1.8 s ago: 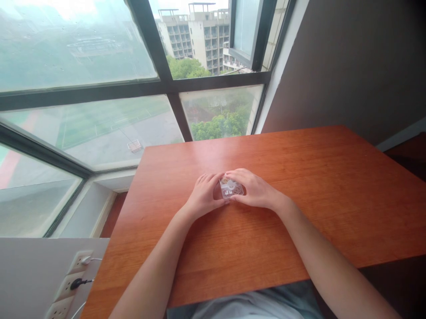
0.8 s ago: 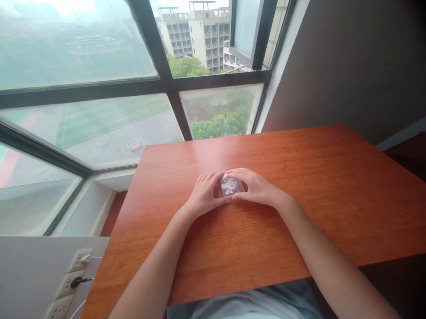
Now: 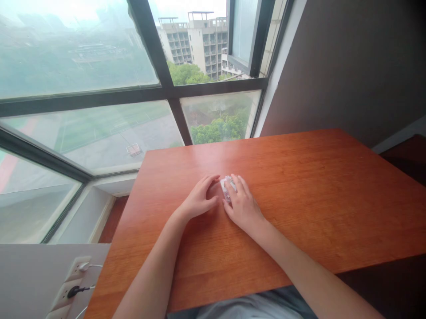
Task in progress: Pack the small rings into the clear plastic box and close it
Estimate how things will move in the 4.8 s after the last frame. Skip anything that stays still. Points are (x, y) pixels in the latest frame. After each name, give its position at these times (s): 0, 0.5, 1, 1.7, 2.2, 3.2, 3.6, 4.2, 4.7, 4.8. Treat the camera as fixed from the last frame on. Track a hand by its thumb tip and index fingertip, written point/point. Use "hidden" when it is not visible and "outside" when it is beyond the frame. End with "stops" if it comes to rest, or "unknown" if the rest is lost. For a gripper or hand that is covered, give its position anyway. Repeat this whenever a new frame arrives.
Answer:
clear plastic box base: (229, 190) (275, 181) stops
clear plastic lid with white label: (228, 186) (275, 178) stops
bunch of small colored rings: (229, 191) (274, 180) stops
left hand: (218, 198)/(223, 178) (221, 195)/(226, 185) (229, 197)/(231, 178) (227, 202)/(236, 194) stops
right hand: (225, 200)/(222, 181) (272, 187)/(271, 173) (224, 189)/(222, 196) (221, 196)/(225, 207) (221, 196)/(225, 206) stops

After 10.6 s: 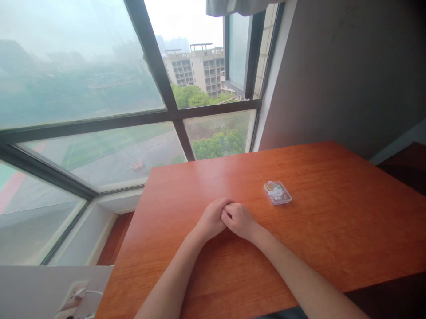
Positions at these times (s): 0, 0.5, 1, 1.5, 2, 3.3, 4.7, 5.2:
clear plastic box base: (278, 194) (278, 194) (278, 194) (278, 194) (278, 194) (278, 194) (284, 196) (234, 200)
clear plastic lid with white label: (277, 191) (277, 191) (277, 191) (277, 191) (277, 191) (277, 191) (284, 193) (236, 197)
bunch of small colored rings: (277, 193) (277, 193) (277, 193) (277, 193) (277, 193) (277, 193) hidden (235, 199)
left hand: (227, 217)/(236, 207) (227, 217)/(236, 207) (227, 217)/(236, 207) (227, 217)/(236, 207) (227, 217)/(236, 208) (227, 217)/(236, 207) (230, 214)/(237, 209) (238, 220)/(230, 189)
right hand: (222, 211)/(224, 220) (222, 211)/(224, 219) (222, 211)/(224, 219) (222, 211)/(224, 219) (222, 211)/(224, 219) (222, 211)/(225, 220) (257, 190)/(255, 183) (235, 199)/(233, 188)

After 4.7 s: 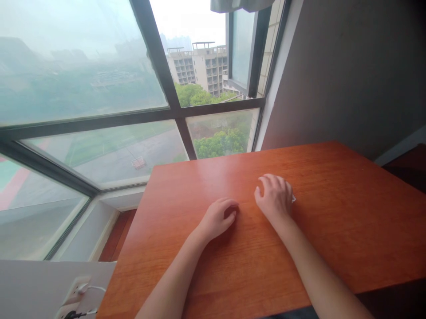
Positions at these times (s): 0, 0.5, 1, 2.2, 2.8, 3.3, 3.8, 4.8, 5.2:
clear plastic box base: (288, 196) (237, 199) (231, 200) (181, 194) (180, 190) (179, 190) (167, 185) (177, 190) (178, 191)
clear plastic lid with white label: (288, 193) (239, 197) (233, 199) (250, 191) (248, 191) (256, 182) hidden hidden (205, 184)
bunch of small colored rings: hidden (237, 198) (229, 198) hidden (188, 199) stops
left hand: (233, 213)/(240, 209) (240, 219)/(233, 188) (238, 216)/(233, 189) (186, 195)/(178, 178) (187, 189)/(179, 178) (186, 186)/(178, 177) (174, 181)/(170, 178) (176, 187)/(175, 176) (183, 198)/(177, 178)
right hand: (259, 189)/(258, 182) (237, 198)/(235, 187) (234, 200)/(229, 189) (247, 190)/(244, 183) (246, 191)/(244, 184) (255, 176)/(251, 170) (222, 171)/(218, 164) unknown

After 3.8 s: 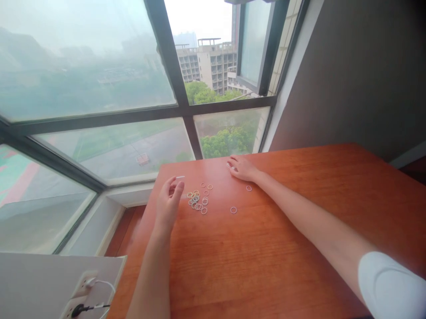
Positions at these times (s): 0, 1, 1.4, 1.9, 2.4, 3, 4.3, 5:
clear plastic box base: (177, 185) (187, 192) (189, 194) (240, 202) (235, 197) (221, 193) (215, 186) (215, 186)
clear plastic lid with white label: hidden hidden (215, 186) (259, 190) (255, 198) hidden (231, 190) (231, 190)
bunch of small colored rings: (198, 199) (198, 199) (198, 199) (198, 199) (198, 199) (202, 202) (200, 210) (201, 202)
left hand: (183, 182)/(179, 178) (187, 188)/(184, 176) (193, 200)/(186, 178) (243, 214)/(234, 189) (230, 207)/(221, 188) (195, 198)/(196, 192) (195, 203)/(193, 197) (194, 199)/(195, 194)

